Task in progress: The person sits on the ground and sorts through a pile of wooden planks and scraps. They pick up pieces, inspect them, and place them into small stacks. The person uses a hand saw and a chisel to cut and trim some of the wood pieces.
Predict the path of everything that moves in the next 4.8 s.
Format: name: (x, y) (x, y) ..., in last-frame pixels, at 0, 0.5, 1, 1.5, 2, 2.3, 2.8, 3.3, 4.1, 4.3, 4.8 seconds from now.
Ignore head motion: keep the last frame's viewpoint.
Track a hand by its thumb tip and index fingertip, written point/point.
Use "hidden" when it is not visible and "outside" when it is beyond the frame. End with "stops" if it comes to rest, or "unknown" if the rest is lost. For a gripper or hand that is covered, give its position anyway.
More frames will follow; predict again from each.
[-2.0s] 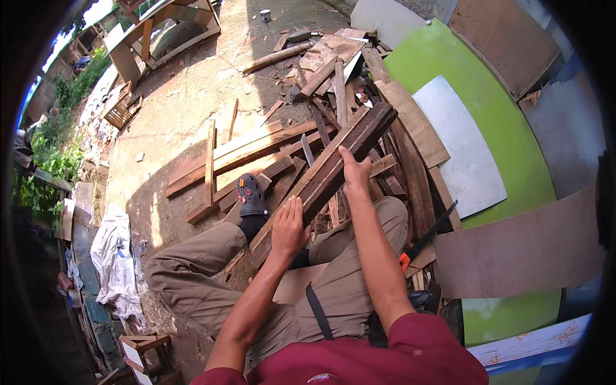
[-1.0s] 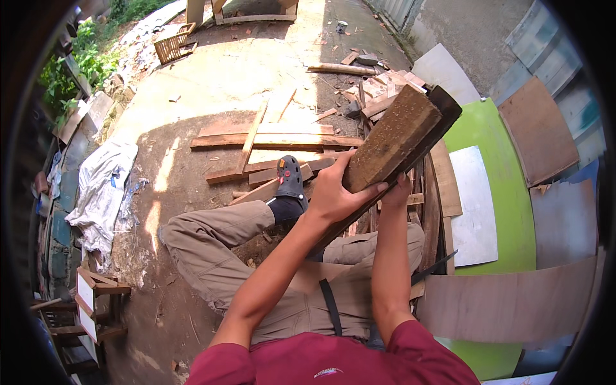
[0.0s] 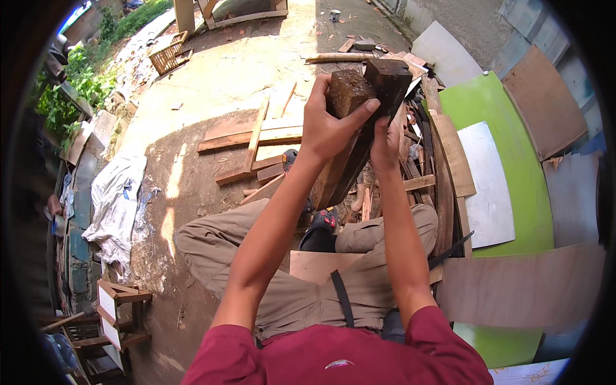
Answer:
pair of thick brown wooden beams: (354, 130) (337, 137) (318, 145) (236, 181) (197, 225) (196, 229) (182, 215) (175, 200) (200, 205) (204, 197) (235, 166)
claw hammer with wooden handle: hidden hidden hidden hidden hidden hidden hidden hidden (279, 191) (275, 191) (289, 158)
left hand: (376, 103)/(347, 85) (324, 104)/(312, 96) (292, 100)/(287, 81) (188, 172)/(183, 146) (184, 225)/(163, 213) (188, 231)/(172, 225) (180, 222)/(167, 224) (177, 203)/(165, 206) (209, 205)/(188, 202) (214, 194)/(193, 194) (246, 168)/(222, 164)
right hand: (380, 115)/(364, 107) (450, 183)/(441, 188) (391, 246)/(392, 252) (437, 201)/(430, 206) (348, 197)/(356, 200) (302, 199)/(309, 201) (248, 198)/(250, 191) (252, 181)/(251, 175) (283, 199)/(279, 193) (284, 193)/(287, 190) (298, 171)/(302, 183)

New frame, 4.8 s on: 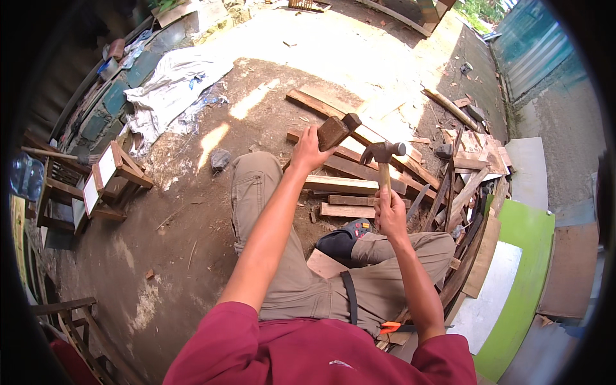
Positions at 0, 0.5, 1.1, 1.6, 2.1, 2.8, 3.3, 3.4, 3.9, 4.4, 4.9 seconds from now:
pair of thick brown wooden beams: (327, 140) (345, 153) (336, 161) (329, 174) (313, 181) (305, 195) (303, 203) (303, 205) (300, 210) (316, 188) (298, 151)
claw hammer with wooden handle: (384, 173) (400, 190) (388, 178) (385, 182) (380, 187) (383, 210) (368, 194) (370, 195) (365, 200) (390, 202) (395, 206)
left hand: (335, 149)/(317, 129) (347, 163)/(336, 141) (343, 170)/(334, 148) (347, 174)/(337, 153) (330, 185)/(323, 164) (308, 192)/(319, 176) (290, 146)/(299, 145) (260, 135)/(269, 138) (328, 208)/(320, 181) (326, 185)/(311, 166) (303, 139)/(289, 120)
right hand: (384, 189)/(378, 200) (386, 198)/(394, 193) (383, 183)/(391, 184) (377, 186)/(383, 183) (376, 197)/(382, 192) (363, 210)/(371, 219) (349, 202)/(359, 203) (351, 203)/(361, 205) (347, 216)/(357, 208) (371, 204)/(376, 207) (382, 205)/(383, 210)

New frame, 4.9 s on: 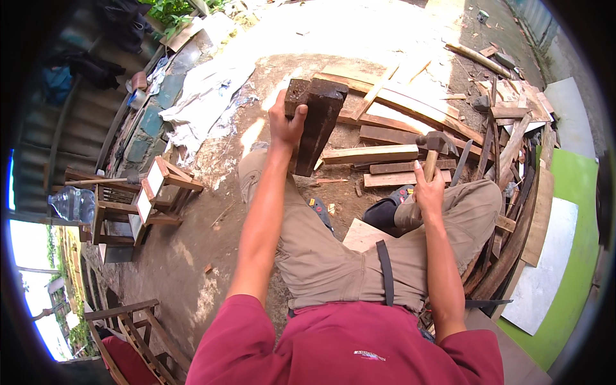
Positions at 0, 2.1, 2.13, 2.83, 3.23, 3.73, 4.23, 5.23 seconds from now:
pair of thick brown wooden beams: (313, 120) (397, 65) (397, 65) (415, 83) (411, 85) (411, 94) (411, 92) (415, 122)
claw hammer with wooden handle: (431, 162) (455, 164) (456, 165) (466, 179) (459, 180) (451, 174) (446, 175) (443, 173)
left hand: (310, 107)/(300, 96) (386, 72)/(383, 34) (387, 72)/(384, 34) (401, 79)/(414, 69) (413, 75)/(424, 80) (408, 101)/(417, 102) (412, 102)/(409, 91) (397, 122)/(402, 112)
right hand: (417, 163)/(420, 169) (451, 152)/(446, 163) (451, 153)/(446, 165) (459, 173)/(456, 183) (452, 176)/(451, 185) (442, 170)/(444, 180) (438, 170)/(438, 181) (433, 169)/(434, 178)

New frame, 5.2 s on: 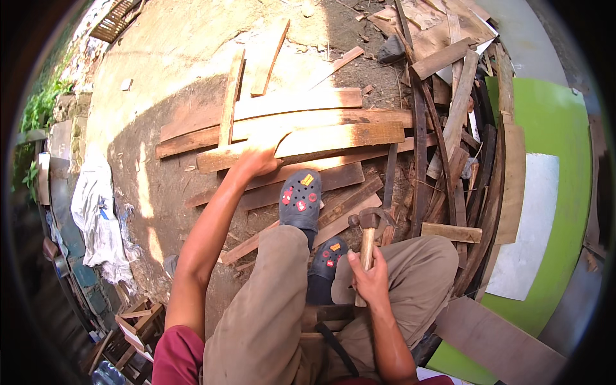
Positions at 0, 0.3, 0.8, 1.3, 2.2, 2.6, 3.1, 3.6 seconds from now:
claw hammer with wooden handle: (367, 246) (363, 245) (360, 246) (361, 246) (374, 223) stops
thin light wooden slat: (229, 111) (229, 111) (229, 111) (229, 111) (229, 111) (235, 119) (224, 121) (219, 129)
left hand: (278, 163)/(278, 139) (285, 170)/(295, 139) (302, 160)/(298, 139) (314, 167)/(312, 137) (239, 160)/(227, 150) (232, 190)/(219, 180) (205, 179)/(191, 172) (261, 182)/(244, 161)
right hand: (351, 252)/(357, 255) (348, 253)/(353, 255) (346, 254)/(351, 255) (347, 252)/(353, 253) (353, 168)/(364, 135) (335, 159)/(330, 130) (333, 159)/(325, 132) (335, 162)/(325, 136)

